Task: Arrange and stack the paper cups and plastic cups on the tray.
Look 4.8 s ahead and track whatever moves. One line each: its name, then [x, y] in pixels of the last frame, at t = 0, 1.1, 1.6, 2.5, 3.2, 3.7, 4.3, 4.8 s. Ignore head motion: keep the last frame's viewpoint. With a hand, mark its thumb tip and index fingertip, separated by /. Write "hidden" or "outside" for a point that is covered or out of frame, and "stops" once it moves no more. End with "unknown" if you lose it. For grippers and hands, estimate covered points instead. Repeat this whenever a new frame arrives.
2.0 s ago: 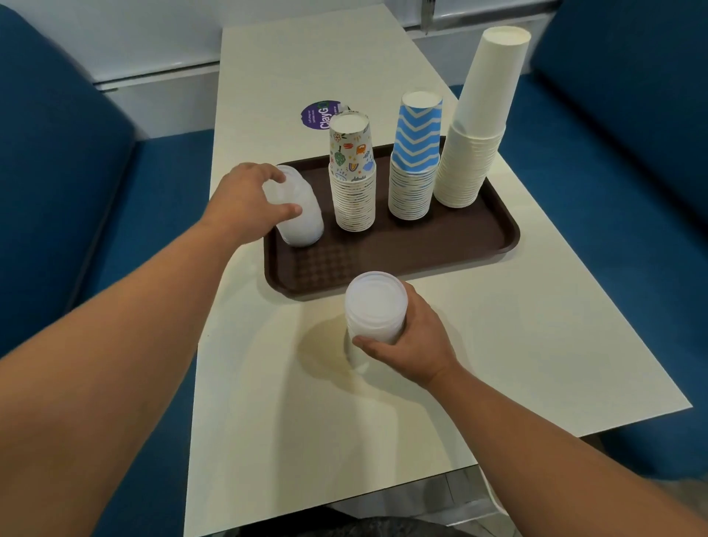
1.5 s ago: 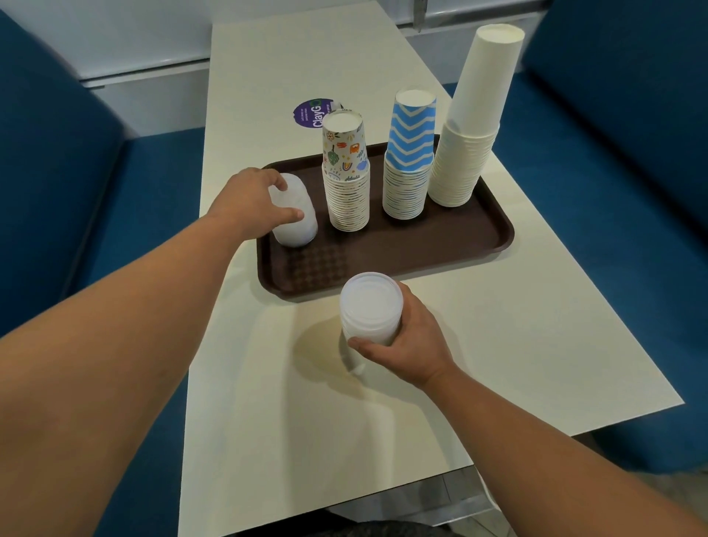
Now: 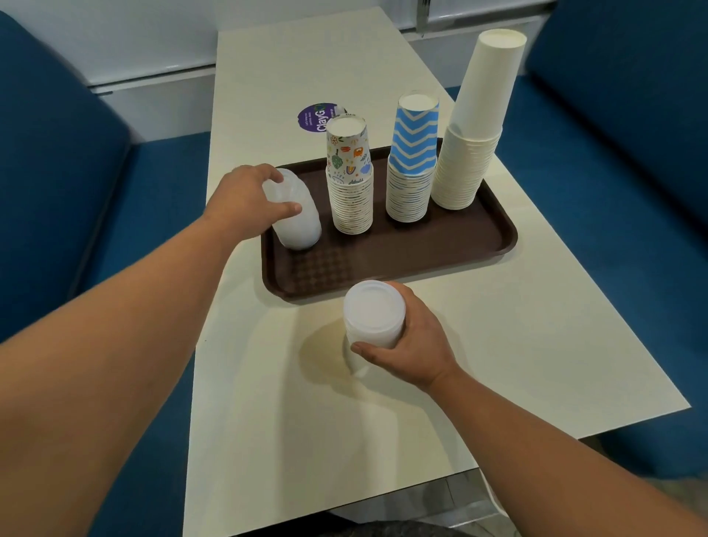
translucent plastic lid: hidden [380, 309] [372, 290] [290, 188] hidden hidden hidden hidden
translucent plastic lid: hidden hidden hidden hidden [385, 311] [347, 246] [291, 183] [291, 185]
left hand: [303, 202]/[281, 175] [391, 345]/[391, 278] [382, 318]/[380, 260] [305, 206]/[291, 186] [398, 338]/[398, 281] [364, 268]/[351, 229] [309, 190]/[291, 172] [309, 197]/[288, 178]

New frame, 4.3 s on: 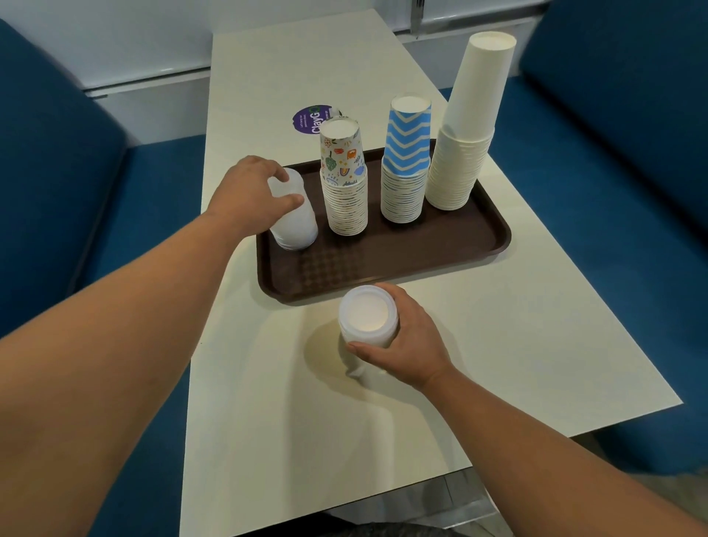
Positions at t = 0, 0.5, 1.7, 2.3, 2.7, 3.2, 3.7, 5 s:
stack of translucent plastic lids: [368, 317] [369, 317] [351, 322] stops
translucent plastic lid: hidden hidden [355, 284] [286, 233] [274, 181] [283, 183] hidden hidden
translucent plastic lid: hidden hidden hidden hidden hidden hidden [347, 312] [279, 184]
left hand: [303, 192]/[285, 174] [303, 199]/[282, 180] [382, 300]/[358, 243] [316, 248]/[283, 198] [296, 185]/[272, 155] [308, 187]/[284, 160] [362, 343]/[352, 278] [292, 192]/[272, 173]

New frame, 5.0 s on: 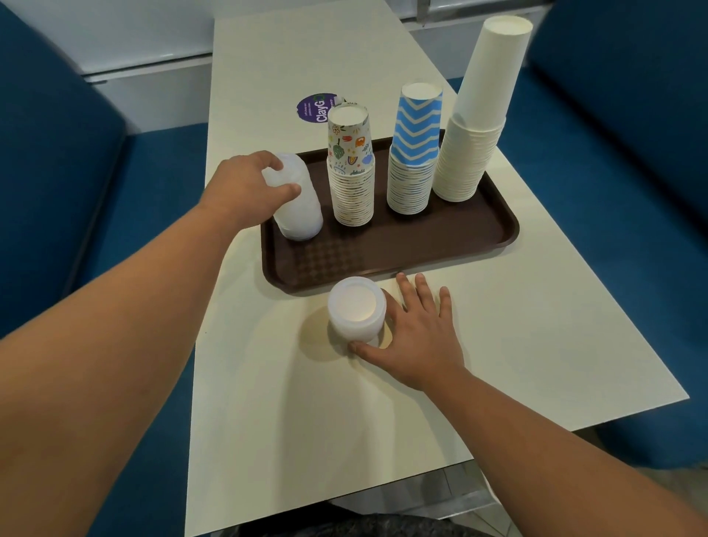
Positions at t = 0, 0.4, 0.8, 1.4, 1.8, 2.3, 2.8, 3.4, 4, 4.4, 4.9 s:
translucent plastic lid: hidden hidden [358, 303] [272, 170] [281, 168] hidden hidden hidden hidden hidden hidden
translucent plastic lid: hidden hidden hidden hidden hidden hidden [368, 304] [267, 149] [287, 160] [289, 163] hidden
left hand: [299, 180]/[279, 160] [331, 217]/[313, 183] [368, 330]/[362, 270] [296, 189]/[272, 159] [297, 177]/[276, 158] [363, 245]/[340, 207] [382, 320]/[371, 265] [286, 157]/[262, 130] [311, 181]/[294, 131] [299, 196]/[306, 159] [312, 195]/[305, 135]

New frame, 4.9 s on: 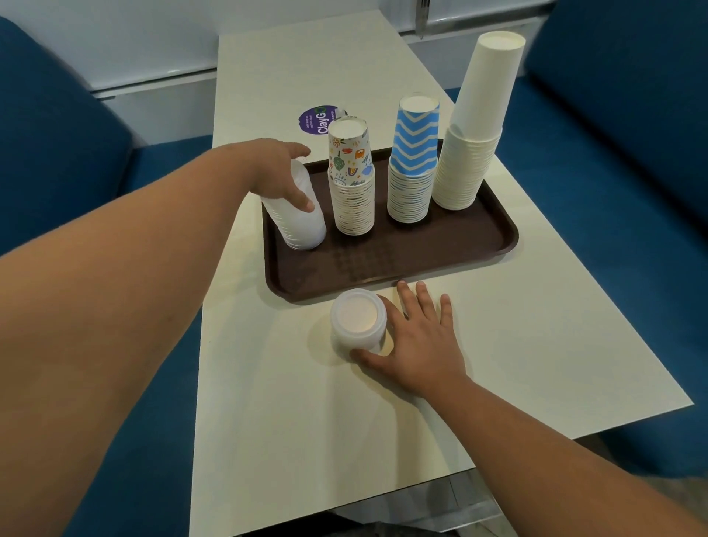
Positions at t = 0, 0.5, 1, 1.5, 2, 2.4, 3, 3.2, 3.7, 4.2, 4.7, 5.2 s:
stack of translucent plastic lids: [358, 318] [358, 318] [358, 318] [358, 318] [358, 318] [358, 318] [376, 319] [377, 319] [368, 320] [370, 297] [355, 291] [353, 279]
translucent plastic lid: hidden [367, 312] [348, 275] [288, 166] [289, 172] [287, 172] hidden hidden hidden hidden hidden hidden
translucent plastic lid: hidden hidden hidden hidden hidden hidden hidden hidden hidden [338, 288] [338, 283] [317, 276]
left hand: [313, 206]/[306, 148] [385, 343]/[369, 274] [366, 297]/[351, 251] [303, 176]/[286, 152] [300, 181]/[285, 158] [305, 192]/[283, 164] [391, 344]/[367, 293] [386, 340]/[361, 285] [388, 314]/[382, 289] [368, 277]/[358, 250] [349, 274]/[357, 253] [331, 280]/[334, 244]
right hand: [352, 347]/[377, 293] [357, 349]/[378, 291] [353, 348]/[376, 294] [354, 348]/[378, 293] [355, 347]/[377, 293] [355, 348]/[377, 293] [365, 349]/[379, 291] [362, 352]/[377, 292] [340, 358]/[378, 266] [346, 325]/[367, 252] [338, 322]/[353, 244] [332, 310]/[351, 241]

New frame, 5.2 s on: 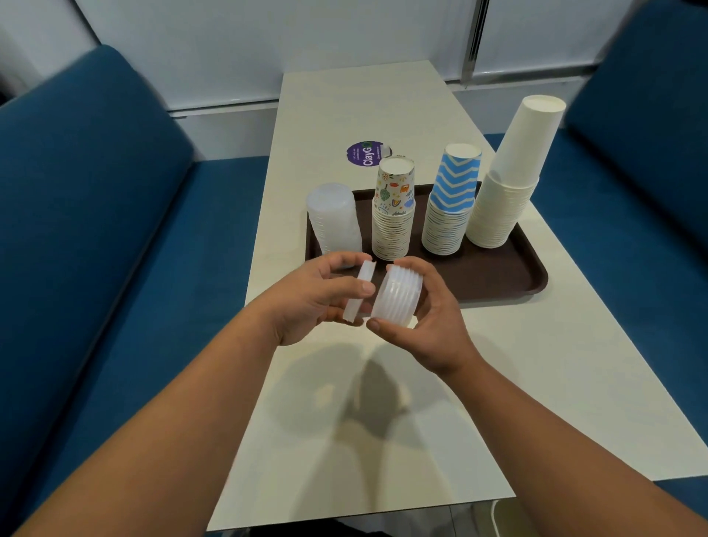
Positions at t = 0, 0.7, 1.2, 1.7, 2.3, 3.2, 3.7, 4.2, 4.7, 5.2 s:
stack of translucent plastic lids: [397, 296] [387, 283] [395, 287] [386, 286] [401, 289] [406, 301] [417, 294] [410, 319] [417, 301] [423, 295]
translucent plastic lid: [358, 291] [335, 187] hidden hidden hidden hidden hidden hidden hidden hidden
translucent plastic lid: hidden hidden hidden hidden hidden hidden hidden [399, 315] [395, 293] [331, 170]
left hand: [373, 296]/[376, 265] [336, 209]/[353, 173] [347, 206]/[352, 151] [391, 278]/[390, 253] [352, 210]/[348, 172] [351, 204]/[355, 171] [387, 220]/[372, 179] [411, 320]/[408, 280] [409, 304]/[411, 270] [340, 191]/[342, 154]
right hand: [369, 323]/[392, 264] [357, 303]/[385, 254] [365, 307]/[395, 257] [357, 311]/[386, 248] [368, 306]/[400, 254] [373, 325]/[400, 266] [383, 323]/[415, 253] [377, 362]/[404, 274] [381, 325]/[405, 262] [391, 320]/[415, 259]

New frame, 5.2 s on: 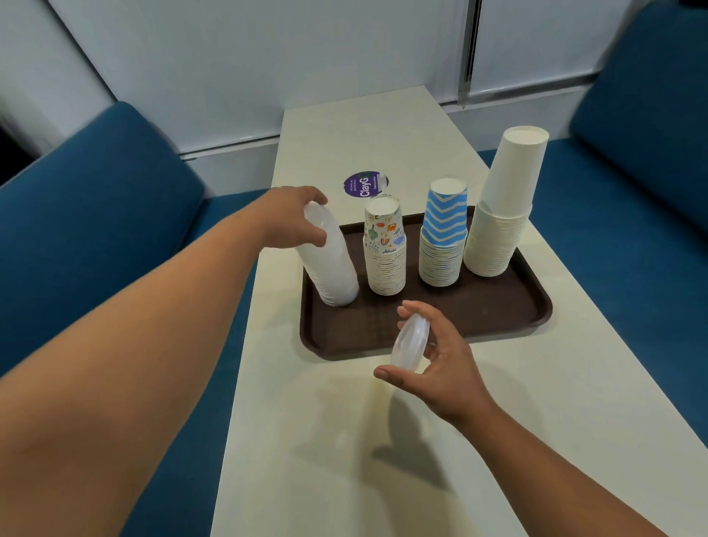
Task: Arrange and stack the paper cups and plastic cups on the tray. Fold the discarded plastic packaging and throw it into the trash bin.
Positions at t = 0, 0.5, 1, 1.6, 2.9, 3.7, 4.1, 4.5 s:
stack of translucent plastic lids: [410, 342] [412, 339] [409, 339] [358, 326] [328, 220] hidden hidden hidden
left hand: [325, 237]/[327, 199] [332, 241]/[335, 203] [414, 325]/[399, 303] [380, 336]/[361, 309] [333, 247]/[339, 206] [340, 241]/[333, 184] [362, 305]/[335, 247] outside
right hand: [375, 374]/[400, 305] [375, 370]/[403, 302] [371, 381]/[401, 293] [347, 378]/[372, 285] [365, 385]/[375, 342] [368, 388]/[376, 342] [400, 450]/[397, 400] outside/[369, 498]

